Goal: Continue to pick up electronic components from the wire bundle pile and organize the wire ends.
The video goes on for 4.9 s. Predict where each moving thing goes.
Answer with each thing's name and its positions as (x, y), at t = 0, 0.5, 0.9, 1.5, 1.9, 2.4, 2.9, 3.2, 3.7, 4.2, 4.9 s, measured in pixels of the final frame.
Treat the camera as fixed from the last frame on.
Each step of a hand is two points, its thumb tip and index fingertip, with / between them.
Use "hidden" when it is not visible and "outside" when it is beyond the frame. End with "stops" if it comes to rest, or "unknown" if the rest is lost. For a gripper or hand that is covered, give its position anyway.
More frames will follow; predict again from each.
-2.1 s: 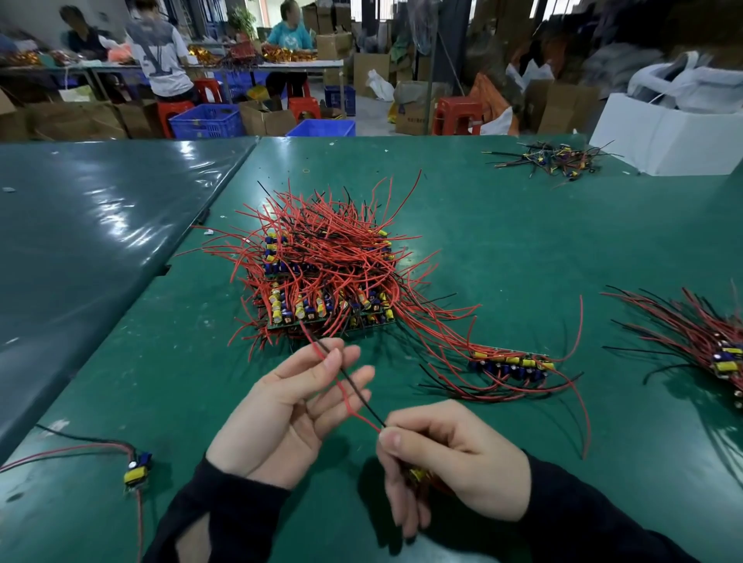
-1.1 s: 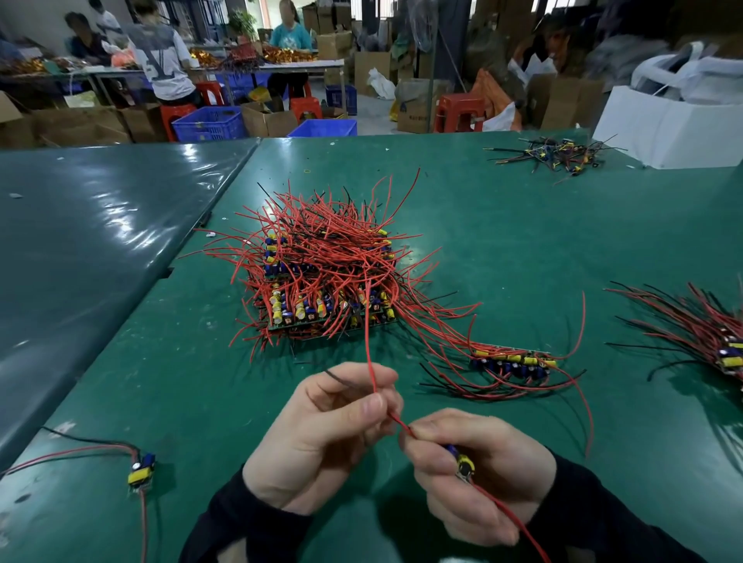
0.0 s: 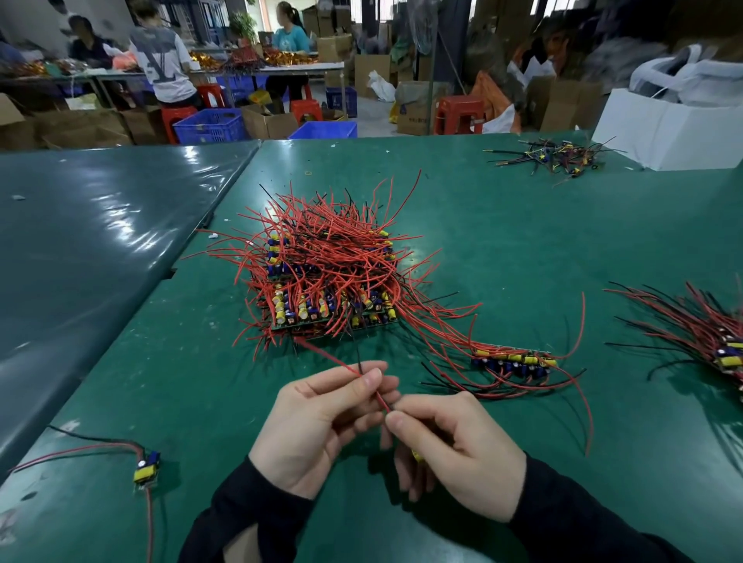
small circuit board with red and black wires: (417, 452) (420, 443) (426, 411) (422, 428) (423, 423) (413, 420) (418, 423) (418, 420) (428, 440) (449, 433) (417, 431)
left hand: (375, 386)/(389, 373) (364, 371)/(387, 369) (376, 360)/(388, 365) (358, 365)/(370, 370) (381, 374)/(390, 375) (387, 377)/(404, 383) (387, 383)/(389, 386) (379, 382)/(389, 377) (367, 373)/(380, 360) (358, 375)/(362, 361) (330, 344)/(354, 353)
right hand: (387, 411)/(391, 449) (395, 401)/(400, 438) (405, 392)/(417, 420) (392, 405)/(412, 431) (396, 406)/(419, 430) (395, 418)/(418, 436) (402, 412)/(424, 434) (405, 409)/(426, 429) (395, 400)/(396, 438) (410, 396)/(423, 436) (391, 417)/(412, 451)

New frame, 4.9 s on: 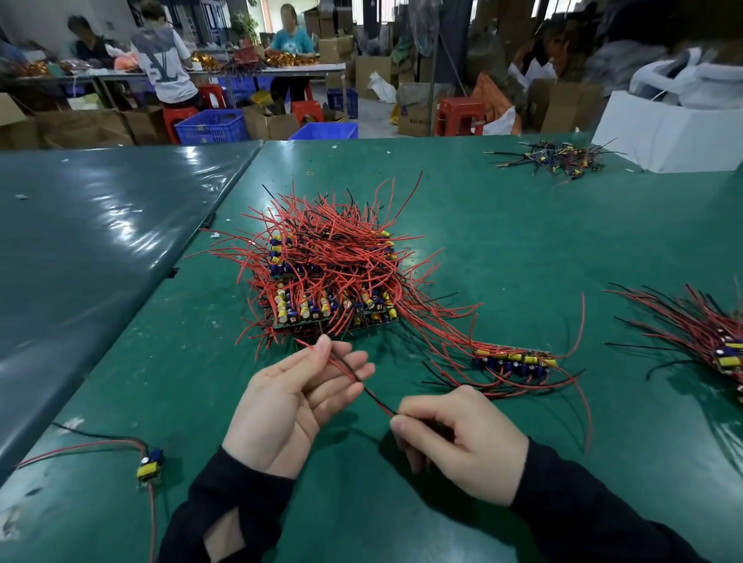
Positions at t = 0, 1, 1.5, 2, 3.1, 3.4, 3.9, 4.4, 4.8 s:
small circuit board with red and black wires: (418, 430) (427, 433) (420, 451) (419, 416) (427, 395) (432, 395) (418, 406) (425, 455) (431, 441)
left hand: (332, 343)/(355, 352) (402, 390)/(416, 375) (367, 368)/(383, 360) (349, 351)/(369, 355) (370, 353)/(376, 386) (379, 360)/(382, 394) (341, 344)/(367, 335) (328, 339)/(340, 339) (326, 334)/(336, 328)
right hand: (392, 415)/(412, 449) (400, 393)/(401, 428) (388, 412)/(395, 450) (400, 408)/(416, 428) (405, 386)/(403, 395) (405, 385)/(405, 402) (399, 399)/(403, 426) (389, 418)/(393, 450) (396, 407)/(404, 436)

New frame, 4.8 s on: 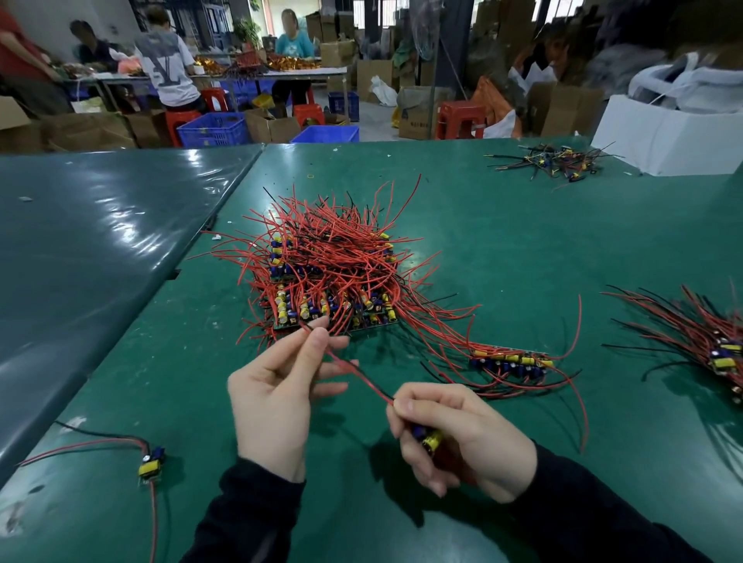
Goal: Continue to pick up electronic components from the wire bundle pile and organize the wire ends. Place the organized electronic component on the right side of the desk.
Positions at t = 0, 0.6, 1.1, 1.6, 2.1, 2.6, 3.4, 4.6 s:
small circuit board with red and black wires: (427, 439) (424, 437) (422, 449) (436, 401) outside hidden hidden hidden
strip of joined wired circuit boards: (511, 364) (511, 364) (511, 364) (511, 364) (511, 364) (511, 364) (434, 400) (443, 412)
left hand: (324, 334)/(335, 328) (385, 383)/(389, 378) (316, 347)/(320, 345) (312, 334)/(314, 328) (331, 334)/(334, 336) (357, 357)/(354, 357) (404, 403)/(409, 393) (402, 396)/(414, 396)
right hand: (392, 406)/(400, 434) (389, 402)/(397, 434) (387, 417)/(397, 448) (409, 408)/(408, 402) (740, 332)/outside (520, 351)/(506, 333) (415, 428)/(418, 399) (429, 430)/(433, 416)

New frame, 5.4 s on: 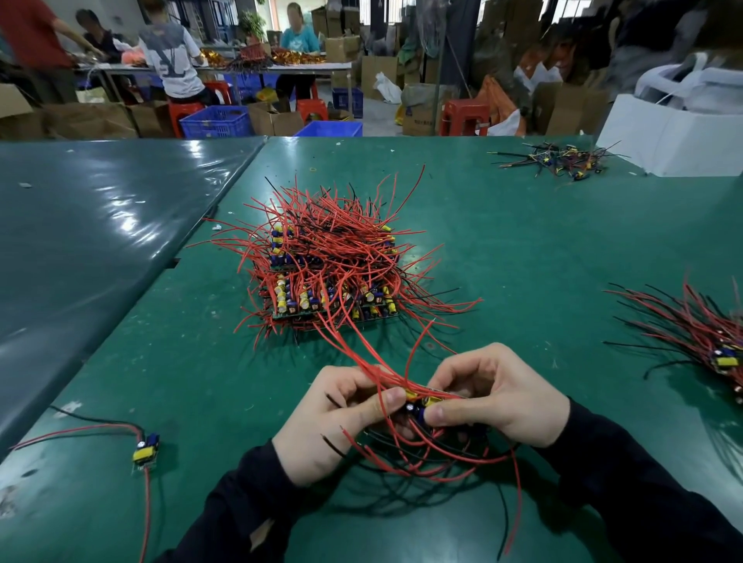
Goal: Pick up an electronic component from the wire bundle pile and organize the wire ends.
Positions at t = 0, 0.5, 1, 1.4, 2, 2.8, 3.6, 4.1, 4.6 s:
strip of joined wired circuit boards: (441, 406) (449, 405) (460, 370) (489, 351) stops
small circuit board with red and black wires: (411, 403) (414, 397) (372, 352) (290, 318) (398, 396) (420, 355) (425, 354) (403, 382) (396, 382)
left hand: (404, 388)/(415, 394) (411, 385)/(424, 394) (371, 345)/(379, 357) (294, 313)/(304, 323) (389, 409)/(396, 377) (383, 369)/(338, 297) (342, 360)/(364, 331) (411, 365)/(405, 374) (388, 362)/(390, 366)
right hand: (429, 423)/(432, 412) (433, 423)/(437, 412) (438, 386)/(444, 373) (472, 352)/(480, 287) (402, 386)/(411, 383) (420, 379)/(421, 344) (433, 355)/(418, 342) (404, 404)/(435, 379) (390, 403)/(437, 383)

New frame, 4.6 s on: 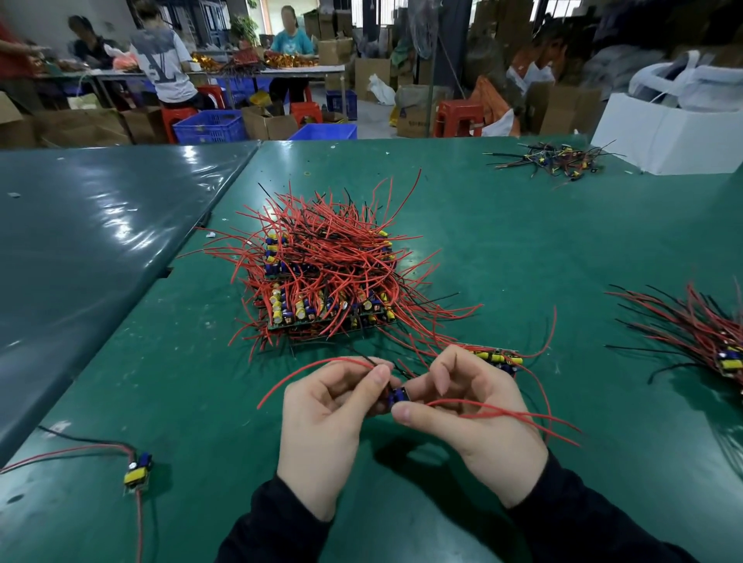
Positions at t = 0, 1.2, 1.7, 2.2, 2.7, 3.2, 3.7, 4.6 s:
small circuit board with red and black wires: (397, 397) (384, 423) (383, 419) (404, 427) (410, 420) (405, 404) (415, 419) (404, 451)
left hand: (388, 376)/(390, 379) (353, 355)/(380, 370) (345, 349)/(371, 361) (380, 366)/(398, 369) (407, 391)/(410, 394) (402, 390)/(412, 388) (366, 356)/(403, 365) (331, 345)/(333, 392)
right hand: (391, 419)/(440, 398) (384, 445)/(419, 410) (490, 366)/(461, 323) (391, 437)/(400, 458) (389, 427)/(400, 453) (394, 409)/(387, 418) (393, 411)/(411, 442) (384, 447)/(395, 457)

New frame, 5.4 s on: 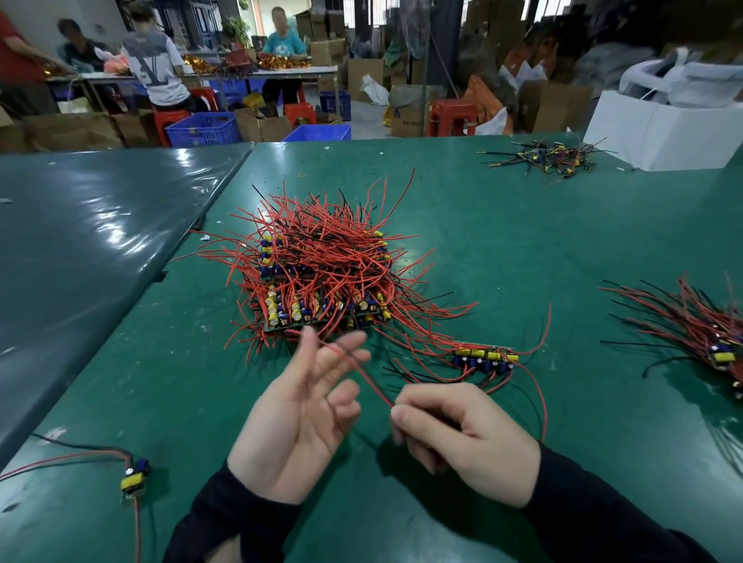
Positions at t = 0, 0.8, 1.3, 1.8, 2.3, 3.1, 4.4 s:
small circuit board with red and black wires: (404, 416) (410, 416) (436, 434) (441, 432) (422, 449) (436, 428) (410, 449)
left hand: (326, 332)/(374, 339) (394, 390)/(407, 402) (390, 388)/(407, 372) (375, 371)/(385, 358) (348, 362)/(356, 351) (394, 402)/(403, 376) (313, 336)/(331, 327)
right hand: (391, 409)/(403, 446) (397, 407)/(417, 445) (400, 403)/(415, 442) (402, 406)/(424, 441) (385, 422)/(409, 461) (400, 401)/(412, 436) (381, 434)/(364, 428)

